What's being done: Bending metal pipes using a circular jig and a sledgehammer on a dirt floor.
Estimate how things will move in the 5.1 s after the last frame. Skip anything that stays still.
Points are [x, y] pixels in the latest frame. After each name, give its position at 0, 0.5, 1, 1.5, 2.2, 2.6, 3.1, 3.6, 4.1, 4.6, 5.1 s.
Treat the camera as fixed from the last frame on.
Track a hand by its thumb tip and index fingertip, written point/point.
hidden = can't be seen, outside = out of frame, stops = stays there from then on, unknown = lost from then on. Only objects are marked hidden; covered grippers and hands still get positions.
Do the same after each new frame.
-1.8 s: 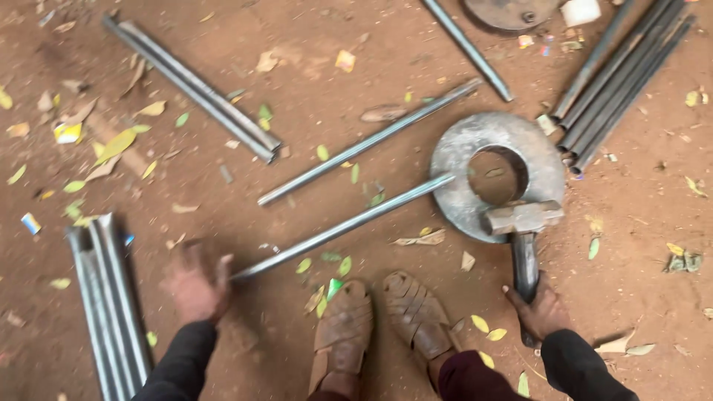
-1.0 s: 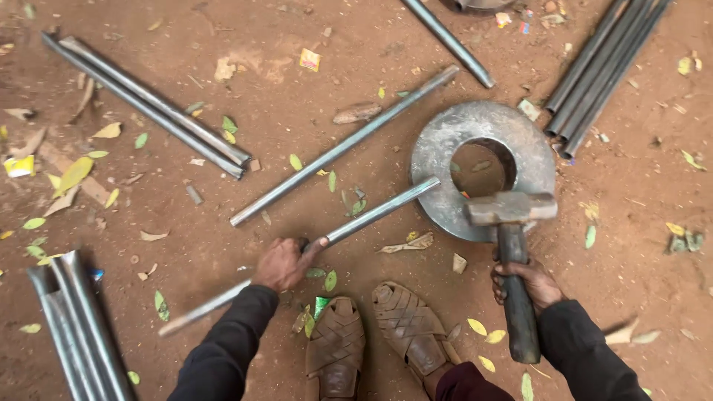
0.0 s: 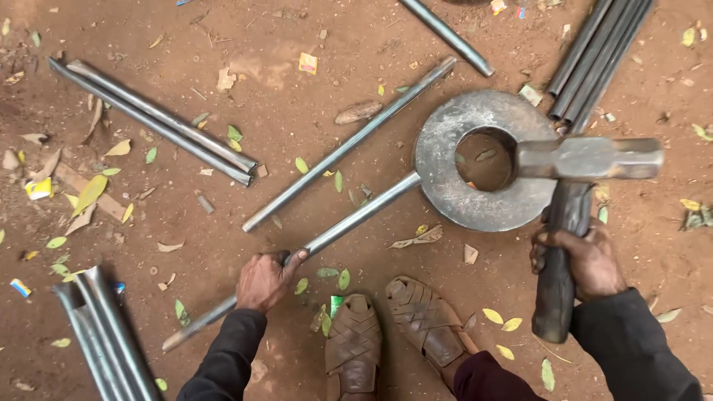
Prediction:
sledgehammer with dark handle: [568, 223] [490, 258] [514, 259] [510, 240] [553, 162] [517, 184] [632, 113] [522, 168] [478, 191] [501, 186] [491, 244]
shiny steel pipe: [296, 258] [311, 262] [303, 248] [301, 244] [296, 239] [291, 229] [292, 231] [290, 238] [285, 241] stops
left hand: [304, 251]/[287, 273] [319, 252]/[309, 276] [327, 238]/[307, 254] [330, 230]/[302, 243] [329, 223]/[302, 234] [326, 217]/[297, 229] [324, 219]/[295, 232] [324, 226]/[293, 238] [324, 230]/[292, 238] [321, 231]/[295, 232] [314, 239]/[294, 235]
right hand: [544, 238]/[541, 221] [476, 269]/[476, 262] [500, 266]/[491, 255] [494, 257]/[498, 234] [519, 189]/[531, 162] [472, 194]/[482, 187] [558, 131]/[569, 132] [489, 183]/[499, 166] [458, 211]/[467, 189] [476, 203]/[489, 181] [475, 258]/[489, 248]

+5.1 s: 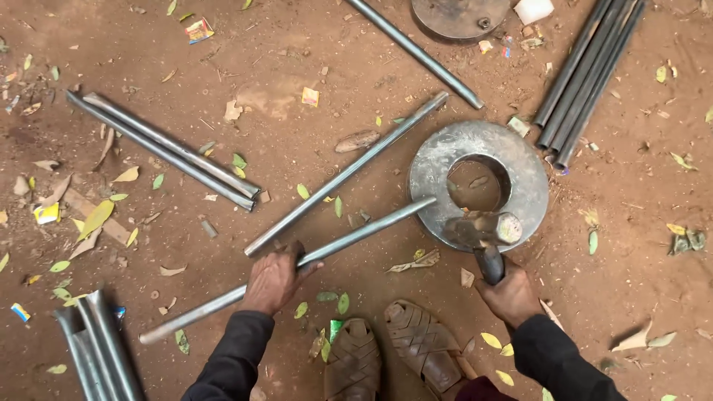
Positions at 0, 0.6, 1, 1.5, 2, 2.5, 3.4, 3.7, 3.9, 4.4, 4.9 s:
sledgehammer with dark handle: [492, 265] [494, 270] [639, 169] [511, 208] [476, 225] [527, 197] [497, 270] [501, 261] stops
shiny steel pipe: [290, 268] [288, 265] [283, 264] [281, 269] [275, 271] [283, 275] [261, 288] [177, 241] [135, 236] [325, 257] [317, 281]
left hand: [320, 262]/[301, 258] [324, 256]/[304, 257] [326, 253]/[302, 257] [325, 256]/[299, 260] [323, 261]/[294, 269] [325, 266]/[301, 268] [256, 286]/[246, 288] [193, 252]/[180, 279] [160, 216]/[172, 232] [316, 270]/[329, 289] [334, 281]/[308, 290]
right hand: [479, 281]/[492, 270] [480, 288]/[491, 269] [572, 193]/[580, 191] [487, 224]/[493, 212] [462, 244]/[468, 234] [492, 225]/[501, 213] [482, 279]/[488, 278] [515, 239]/[538, 222] [448, 225]/[475, 190] [389, 251]/[383, 228] [374, 274]/[364, 254]

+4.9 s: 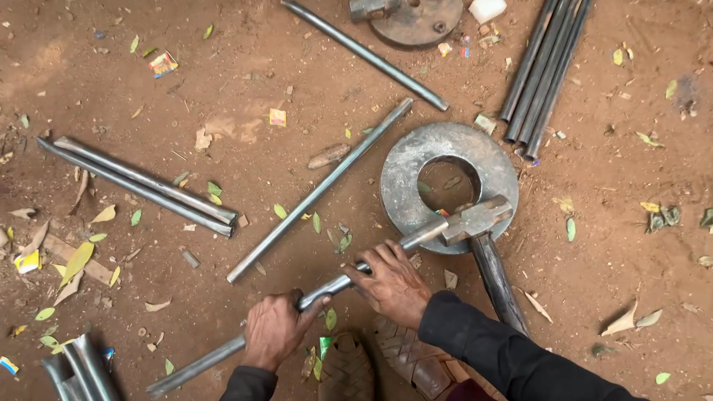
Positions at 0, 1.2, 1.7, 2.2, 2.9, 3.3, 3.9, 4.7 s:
sledgehammer with dark handle: [488, 262] [485, 234] [473, 230] [468, 231] [566, 163] [500, 169] [457, 213] [473, 183]
shiny steel pipe: [305, 303] [295, 265] [289, 263] [286, 263] [271, 277] [275, 276] stops
left hand: [322, 301]/[299, 313] [299, 263]/[271, 279] [291, 262]/[271, 283] [292, 262]/[272, 287] [306, 259]/[275, 277] [310, 257]/[282, 279] [314, 262]/[284, 283] [316, 259]/[291, 273]
right hand: [361, 289]/[348, 271] [473, 234]/[455, 233] [476, 237]/[469, 235] [467, 239]/[457, 238] [509, 163]/[528, 152] [478, 201]/[483, 184] [441, 242]/[448, 240] [460, 210]/[467, 194]

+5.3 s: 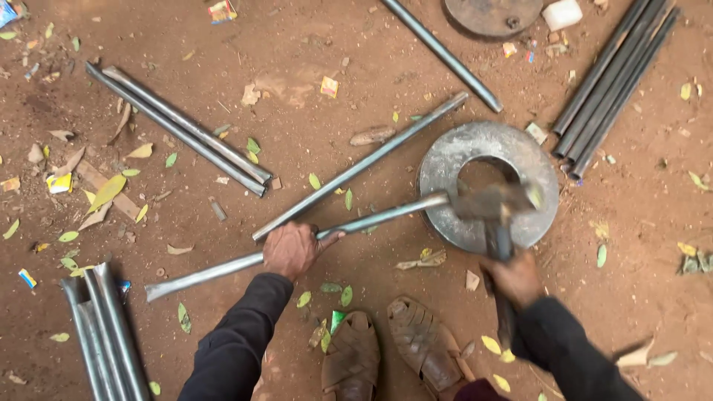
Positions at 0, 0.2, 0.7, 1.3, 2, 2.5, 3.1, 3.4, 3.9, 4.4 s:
sledgehammer with dark handle: [500, 245] [511, 262] [506, 266] [503, 268] [499, 242] [635, 212] [528, 211] [576, 178] [521, 271] [531, 275]
shiny steel pipe: [299, 245] [307, 241] [303, 244] [310, 233] [303, 238] [289, 251] [288, 253] [289, 260] [305, 251] [315, 248]
left hand: [340, 237]/[305, 248] [336, 233]/[310, 246] [335, 241]/[308, 242] [334, 226]/[309, 233] [320, 226]/[297, 243] [318, 243]/[310, 237] [332, 248]/[304, 251] [334, 252]/[301, 259] [323, 254]/[308, 249] [317, 256]/[305, 238]
right hand: [484, 263]/[490, 260] [489, 276]/[496, 278] [489, 277]/[498, 271] [486, 280]/[501, 267] [481, 258]/[492, 266] [572, 223]/[593, 211] [506, 230]/[514, 228] [527, 202]/[538, 202] [506, 283]/[504, 287] [510, 286]/[513, 288]

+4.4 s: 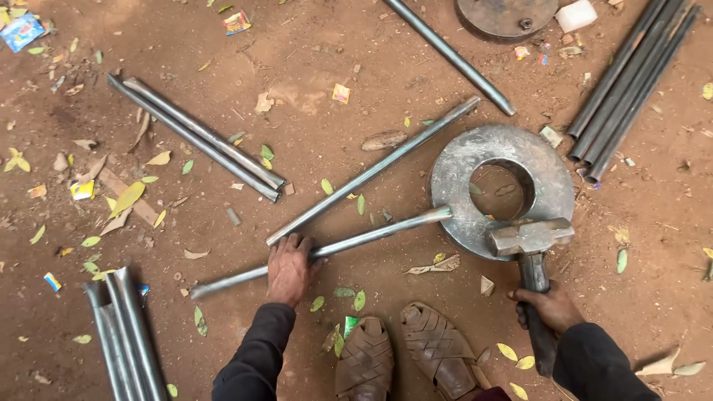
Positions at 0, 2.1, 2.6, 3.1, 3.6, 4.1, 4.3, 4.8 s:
sledgehammer with dark handle: [535, 282] [519, 240] [531, 261] [530, 272] [532, 282] [538, 287] [528, 288] [564, 262]
shiny steel pipe: [323, 252] [117, 154] [149, 146] [182, 146] stops
shiny steel pipe: [373, 170] [373, 170] [373, 170] [363, 170] [366, 213] [334, 267] [327, 275] [323, 288]
left hand: [324, 261]/[312, 244] [230, 205]/[208, 193] [247, 200]/[224, 201] [320, 199]/[312, 188] [323, 249]/[309, 240] [306, 294]/[290, 277] [325, 283]/[311, 272] [333, 273]/[318, 297]
right hand: [514, 293]/[517, 295] [532, 248]/[537, 242] [510, 278]/[513, 275] [509, 285]/[513, 287] [510, 292]/[515, 290] [514, 295]/[515, 291] [521, 295]/[516, 287] [546, 293]/[553, 265]

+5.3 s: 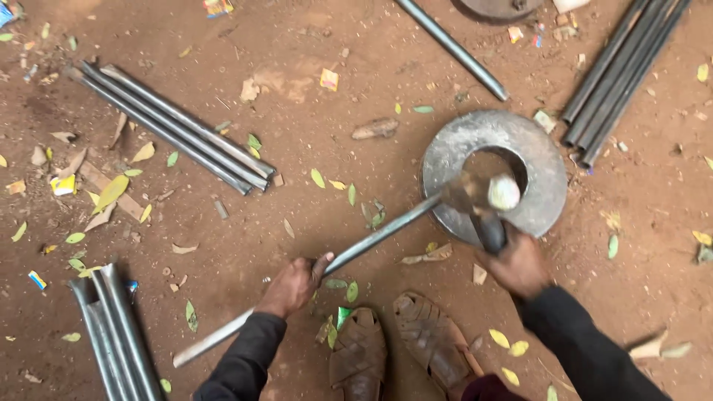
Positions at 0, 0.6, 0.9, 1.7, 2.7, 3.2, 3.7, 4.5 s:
sledgehammer with dark handle: [490, 231] outside [493, 225] [492, 217] [520, 174] [522, 171] [495, 209] [502, 211]
shiny steel pipe: [312, 278] [315, 267] [309, 267] [307, 266] [304, 263] [307, 263] [298, 267] [297, 274]
left hand: [330, 256]/[317, 282] [334, 261]/[309, 271] [336, 260]/[310, 267] [337, 258]/[307, 268] [332, 254]/[305, 267] [334, 255]/[306, 266] [330, 254]/[302, 262] [331, 263]/[304, 271]
right hand: [485, 255]/[499, 226] [641, 184]/[656, 165] [491, 252]/[491, 220] [479, 244]/[488, 222] [497, 209]/[507, 183] [494, 201]/[507, 184] [482, 231]/[489, 224] [483, 237]/[487, 222]

